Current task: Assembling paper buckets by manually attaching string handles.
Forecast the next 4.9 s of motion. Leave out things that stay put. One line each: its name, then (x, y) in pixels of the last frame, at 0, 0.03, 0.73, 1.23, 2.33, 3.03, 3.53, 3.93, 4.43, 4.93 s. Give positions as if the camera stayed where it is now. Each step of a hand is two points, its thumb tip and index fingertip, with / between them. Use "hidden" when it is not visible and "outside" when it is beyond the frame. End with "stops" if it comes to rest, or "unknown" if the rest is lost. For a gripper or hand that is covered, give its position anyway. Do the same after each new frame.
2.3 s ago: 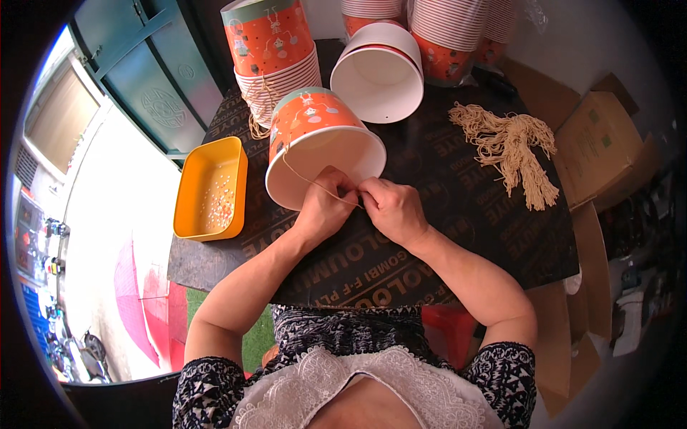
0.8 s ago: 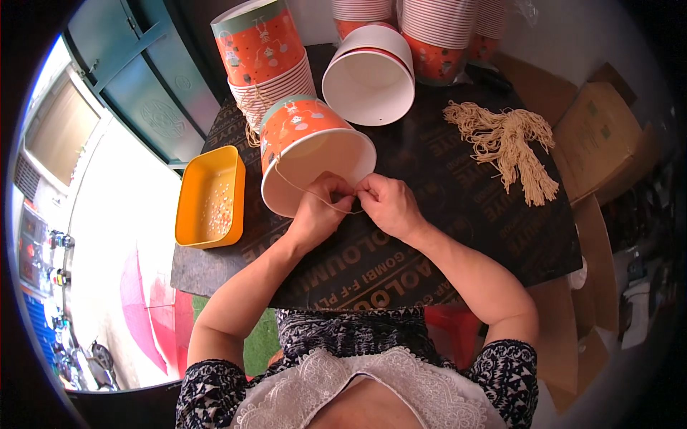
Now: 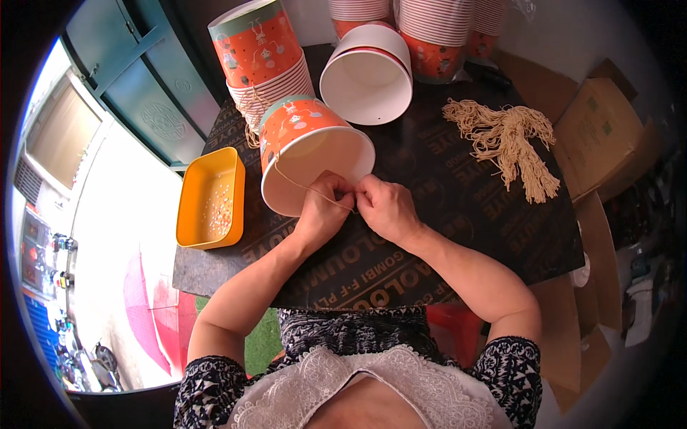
orange paper bucket: (313, 156) (314, 155) (310, 152) (316, 146) (280, 174) (290, 168) (291, 164) (291, 171) (302, 175) (307, 174)
beige string handle: (307, 189) (308, 188) (312, 188) (310, 177) (326, 199) (299, 175) (336, 191) (299, 169) (322, 153) (322, 136)
left hand: (352, 195)/(351, 195) (351, 195)/(350, 196) (345, 193)/(340, 199) (347, 192)/(343, 196) (323, 231)/(310, 221) (309, 225)/(310, 221) (310, 217)/(309, 218) (253, 154)/(250, 128) (273, 126)/(272, 126) (271, 130)/(267, 130)
right hand: (359, 193)/(363, 191) (359, 192)/(363, 190) (369, 200)/(368, 199) (364, 176)/(373, 182) (348, 181)/(355, 190) (341, 205)/(336, 196) (350, 205)/(346, 204) (359, 168)/(343, 166) (351, 154)/(351, 148) (350, 146)/(355, 144)

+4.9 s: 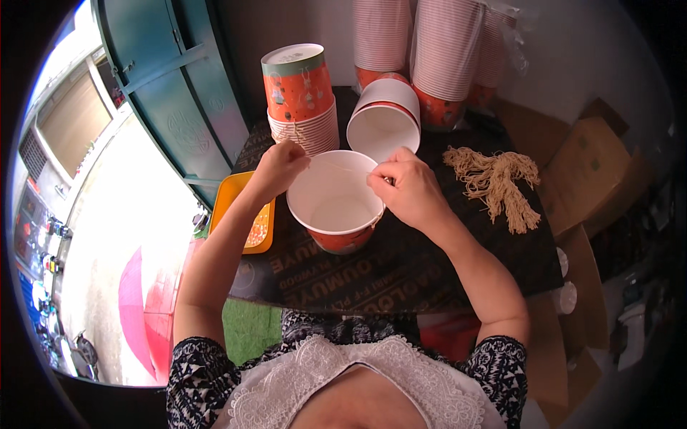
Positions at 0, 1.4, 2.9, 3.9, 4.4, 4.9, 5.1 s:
orange paper bucket: (336, 199) (333, 195) (319, 124) (334, 124) (320, 117) (209, 93) (197, 84)
beige string handle: (349, 171) (375, 251) (374, 149) (356, 220) (339, 221) (290, 153) (276, 134)
left hand: (306, 160)/(301, 160) (301, 218)/(283, 172) (315, 139)/(245, 100) (274, 211)/(232, 114) (327, 173)/(297, 60) (226, 134)/(196, 51) (212, 109)/(190, 46)
right hand: (373, 181)/(376, 180) (375, 204)/(380, 224) (321, 194)/(323, 187) (397, 144)/(396, 120) (387, 132)/(385, 97) (392, 157)/(386, 133) (406, 177)/(405, 163)

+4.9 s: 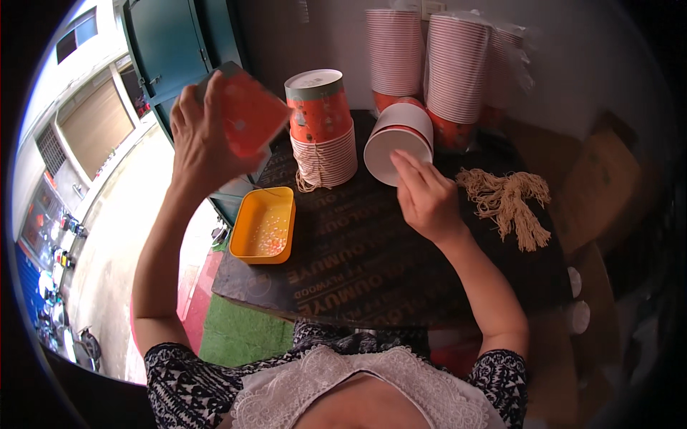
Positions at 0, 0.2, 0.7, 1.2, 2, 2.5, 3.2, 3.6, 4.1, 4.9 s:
orange paper bucket: (238, 112) (226, 103) (259, 76) (301, 66) (316, 92) (320, 98) (317, 99) (318, 102) stops
beige string handle: (309, 170) (297, 153) (276, 121) hidden hidden hidden hidden hidden hidden hidden
left hand: (251, 150)/(227, 73) (238, 127)/(219, 66) (281, 88)/(261, 35) (324, 83)/(313, 28) (335, 119)/(339, 66) (314, 79)/(306, 71) (306, 76)/(305, 75) (306, 80)/(305, 81) stops
right hand: (403, 176)/(397, 153) (417, 195)/(415, 182) (423, 213)/(422, 208) (415, 222)/(413, 218) (412, 226)/(411, 223) (412, 225)/(412, 223) (412, 228)/(411, 226) stops

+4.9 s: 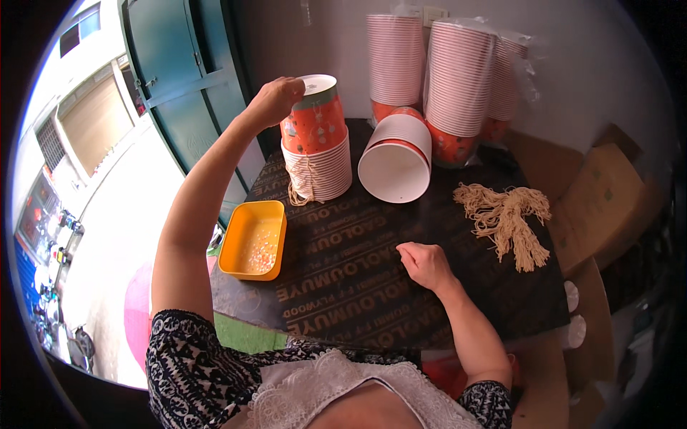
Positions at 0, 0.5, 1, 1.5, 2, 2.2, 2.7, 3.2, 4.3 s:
orange paper bucket: (394, 172) (394, 172) (398, 174) (400, 191) (370, 231) (359, 238) stops
left hand: (300, 94)/(299, 95) (363, 171)/(354, 156) (364, 172)/(359, 175) (338, 169)/(355, 168) (331, 201)/(338, 177) (314, 204)/(319, 187) (293, 263)/(294, 251) (312, 288)/(317, 288) (333, 296)/(338, 300)
right hand: (404, 249)/(402, 247) (426, 200)/(430, 194) (429, 177)/(435, 169) (438, 194)/(432, 201) (414, 206)/(406, 226) (409, 210)/(397, 228) (493, 243)/(492, 245) (499, 243)/(499, 243) (411, 274)/(409, 278)

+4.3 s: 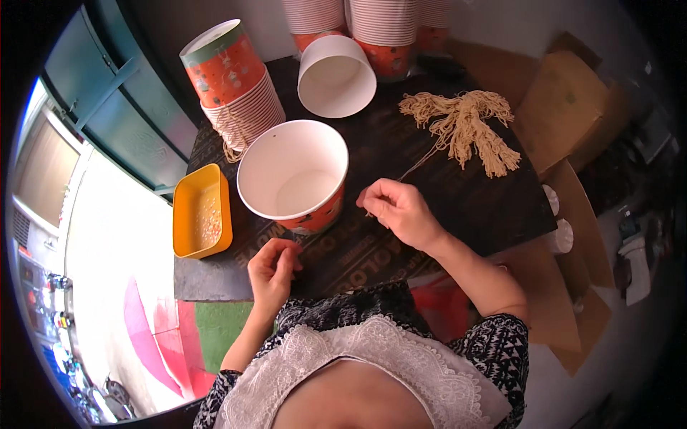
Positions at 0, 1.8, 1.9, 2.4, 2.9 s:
beige string handle: (408, 173) (427, 193) (443, 183) (420, 173) (410, 204)
beige string handle: (419, 164) (458, 194) (477, 185) (458, 192) (502, 177)
left hand: (290, 248)/(297, 251) (390, 240)/(399, 202) (395, 238)/(406, 203) (430, 227)/(441, 194) (406, 239)/(404, 195)
right hand: (365, 203)/(365, 208) (477, 196)/(480, 198) (494, 192)/(497, 192) (472, 205)/(471, 209) (527, 169)/(526, 169)

